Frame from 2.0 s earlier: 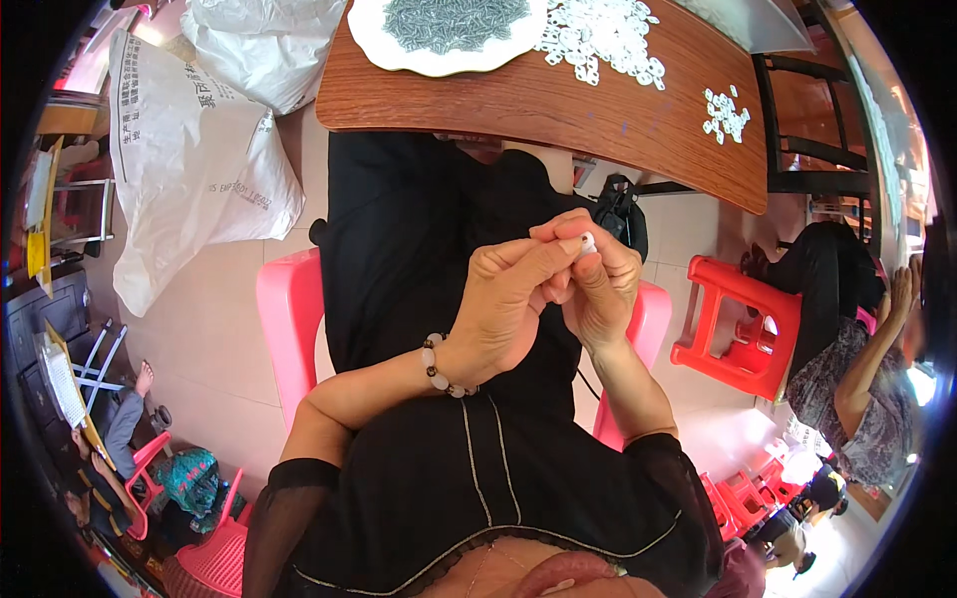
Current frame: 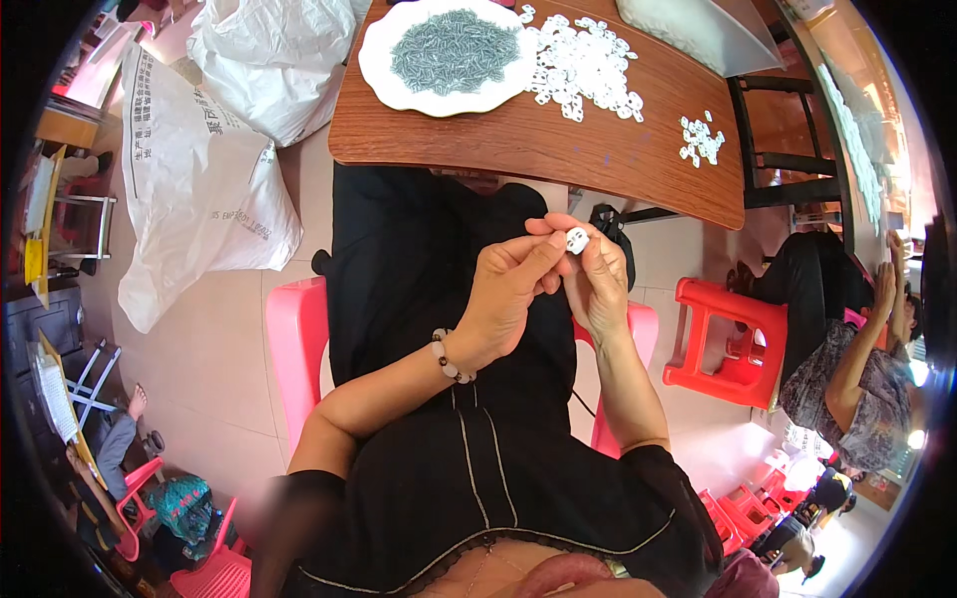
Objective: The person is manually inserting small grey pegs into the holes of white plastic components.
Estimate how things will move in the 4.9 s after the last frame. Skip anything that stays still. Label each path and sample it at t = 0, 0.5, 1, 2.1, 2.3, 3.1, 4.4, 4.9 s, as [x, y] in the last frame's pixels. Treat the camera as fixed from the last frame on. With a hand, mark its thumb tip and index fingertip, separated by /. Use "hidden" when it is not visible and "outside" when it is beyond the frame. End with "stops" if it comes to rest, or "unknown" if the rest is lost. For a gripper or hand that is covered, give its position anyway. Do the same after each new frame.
white plastic assembly: [576, 239] [572, 241] [576, 239] [658, 179] [702, 84] hidden hidden hidden
right hand: [603, 239]/[552, 217] [597, 239]/[547, 220] [599, 242]/[551, 216] [660, 179]/[641, 160] [706, 79]/[686, 74] [588, 123]/[569, 131] [509, 201]/[491, 167] [518, 194]/[519, 179]

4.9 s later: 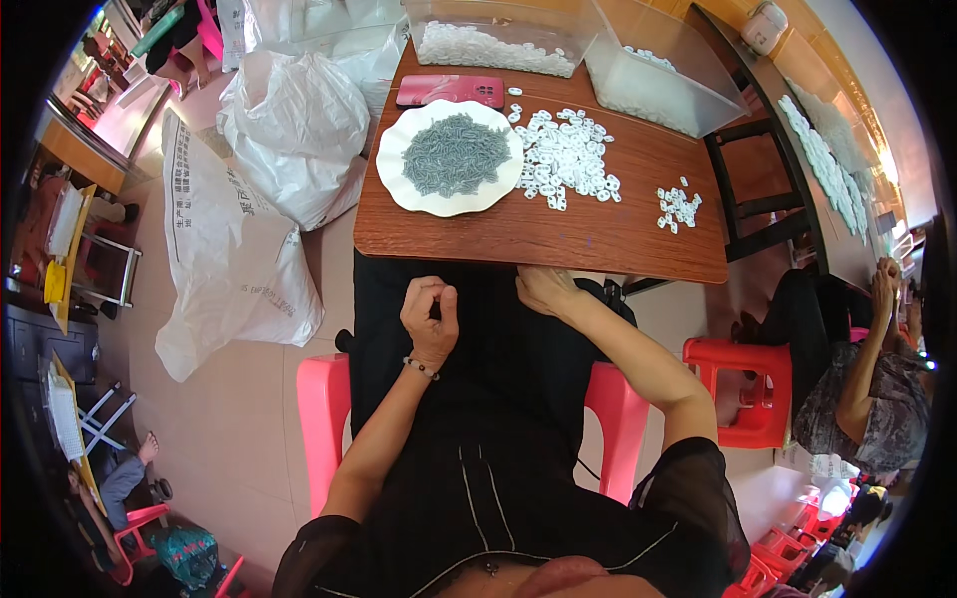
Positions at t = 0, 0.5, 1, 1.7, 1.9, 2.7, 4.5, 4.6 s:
small white slotted plastic piece: [552, 202] [552, 202] [552, 202] [549, 198] [556, 201] [542, 280] [548, 259] [546, 259]
left hand: [451, 286]/[447, 290] [454, 242]/[444, 231] [465, 256]/[465, 251] [503, 291]/[505, 287] [507, 296]/[512, 293] [536, 278]/[537, 276] [433, 168]/[424, 158] [435, 171]/[426, 163]
right hand: [518, 278]/[518, 264] [522, 316]/[515, 282] [573, 223]/[572, 218] [555, 204]/[552, 196] [560, 191]/[557, 187] [543, 262]/[537, 243] [556, 257]/[557, 262] [555, 257]/[557, 264]

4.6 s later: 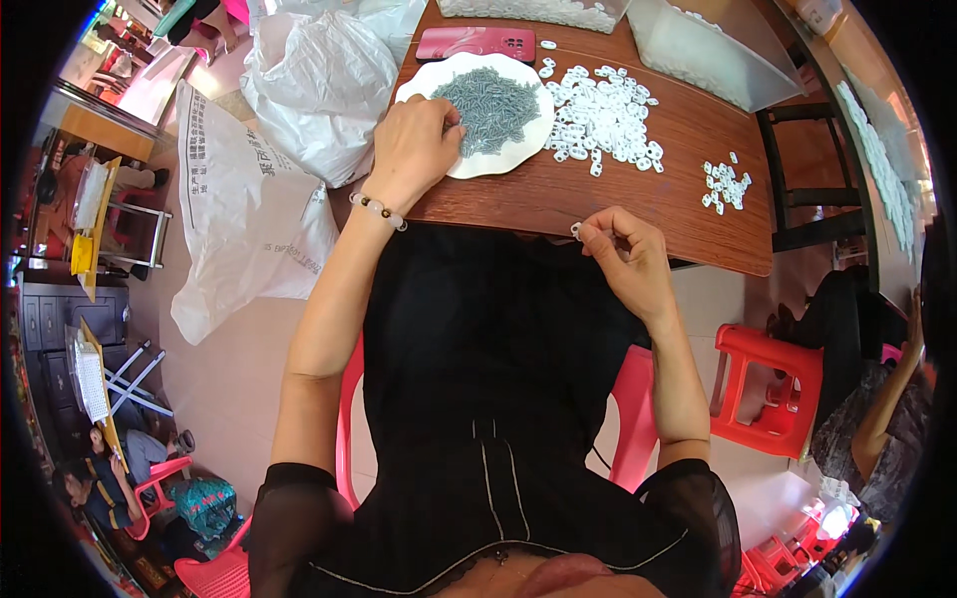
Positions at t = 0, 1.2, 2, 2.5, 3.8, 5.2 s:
small white slotted plastic piece: [577, 230] [578, 227] [609, 222] [604, 223] [590, 231] [586, 225]
small grey peg: hidden [471, 111] [586, 217] [592, 225] [583, 232] [579, 231]
left hand: [458, 127]/[449, 118] [469, 112]/[459, 120] [575, 216]/[579, 217] [585, 225]/[590, 225] [578, 233]/[577, 232] [572, 230]/[575, 230]
right hand: [587, 229]/[588, 237] [586, 227]/[589, 232] [618, 226]/[612, 233] [613, 225]/[610, 236] [599, 231]/[598, 243] [593, 226]/[592, 239]

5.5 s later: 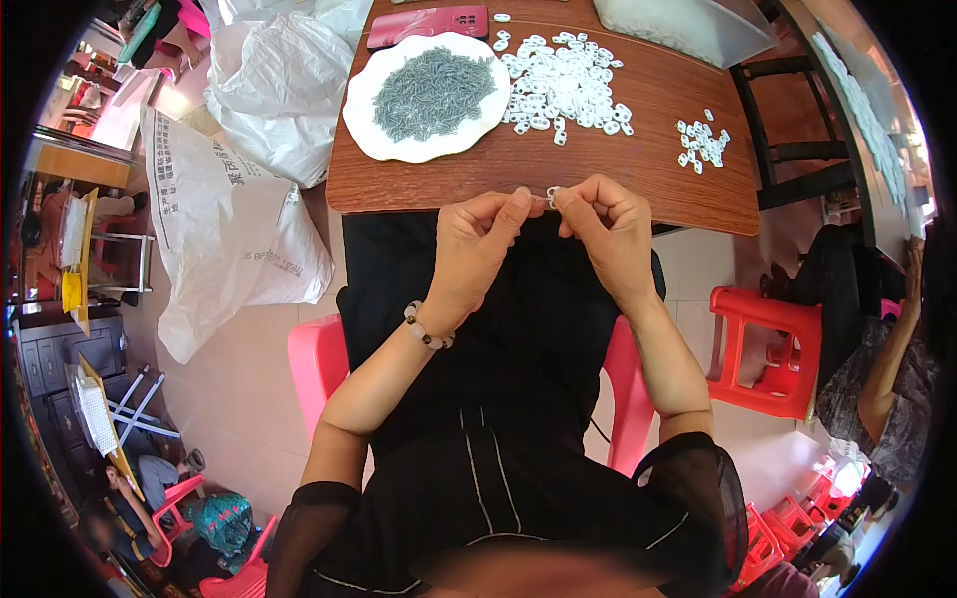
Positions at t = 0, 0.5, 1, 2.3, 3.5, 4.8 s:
small white slotted plastic piece: [553, 196] [547, 200] [545, 204] [549, 198] [621, 164] [566, 193]
small grey peg: [541, 199] [540, 202] [539, 204] [542, 201] [609, 162] [552, 194]
white oval plastic cover: hidden hidden hidden hidden [546, 127] [523, 193]
left hand: [528, 199]/[541, 204] [536, 206]/[541, 200] [534, 211]/[538, 205] [529, 206]/[537, 202] [551, 144]/[544, 130] [518, 199]/[523, 185]
right hand: [561, 194]/[561, 211] [554, 202]/[557, 216] [552, 205]/[556, 221] [558, 201]/[558, 214] [634, 163]/[626, 180] [578, 192]/[569, 200]

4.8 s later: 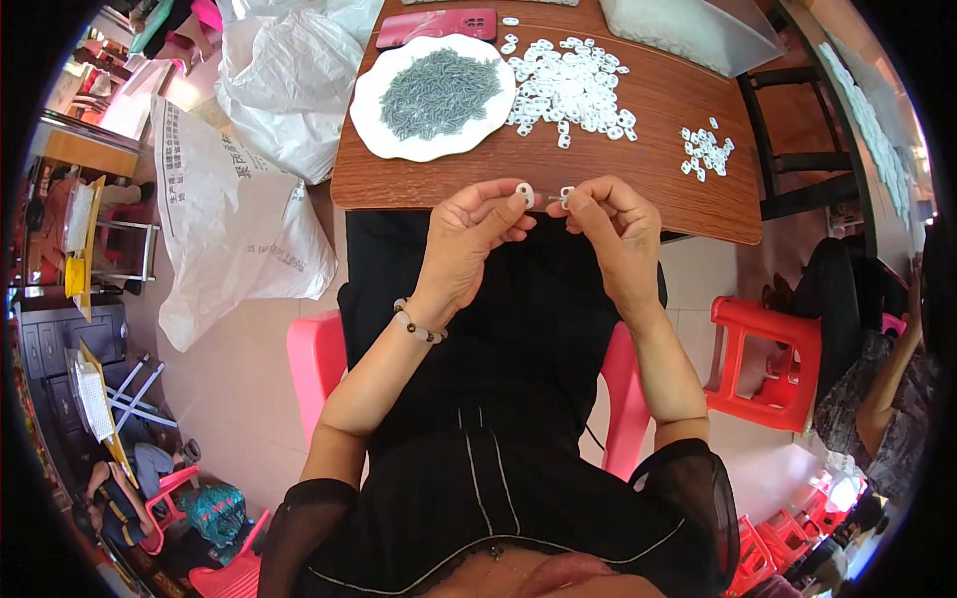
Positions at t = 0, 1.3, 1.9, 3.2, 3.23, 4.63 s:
small white slotted plastic piece: [567, 196] [547, 209] [539, 217] [533, 250] stops
small grey peg: [553, 196] [538, 211] hidden hidden hidden hidden
white oval plastic cover: [525, 194] [528, 210] [528, 214] [537, 240] [537, 242] [531, 250]
left hand: [519, 200]/[526, 187] [522, 215]/[527, 201] [518, 222]/[530, 207] [521, 237]/[534, 242] [522, 238]/[534, 243] [514, 250]/[528, 255]
right hand: [579, 195]/[569, 203] [555, 212]/[553, 217] [539, 227]/[544, 221] [527, 269]/[523, 224] [526, 271]/[522, 225] [511, 268]/[509, 235]

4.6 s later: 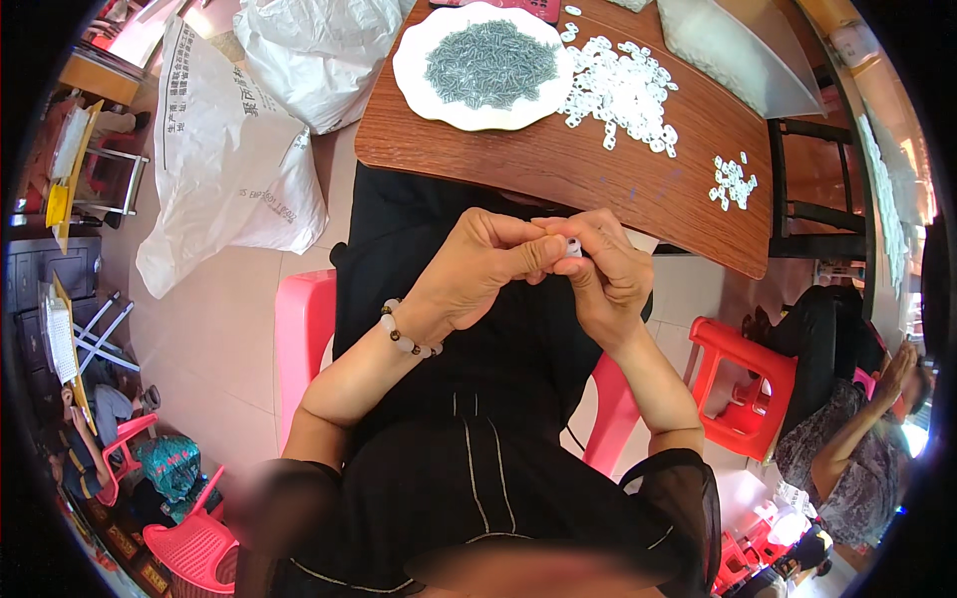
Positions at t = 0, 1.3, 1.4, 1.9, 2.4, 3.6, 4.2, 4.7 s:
small white slotted plastic piece: [573, 251] [593, 210] [594, 212] [593, 213] [587, 214] [794, 20] hidden hidden
white oval plastic cover: [573, 247] [595, 205] [596, 207] [595, 209] [589, 209] [796, 19] hidden hidden
left hand: [557, 243]/[567, 250] [583, 198]/[594, 214] [584, 201]/[593, 214] [580, 203]/[593, 217] [575, 204]/[579, 212] [578, 172]/[551, 189] [579, 181]/[552, 195] [576, 185]/[555, 195]
right hand: [551, 261]/[552, 227] [589, 225]/[580, 176] [585, 221]/[580, 180] [583, 227]/[574, 187] [584, 240]/[582, 175] [791, 13]/[797, 6] [712, 112]/[707, 117] [671, 155]/[679, 153]

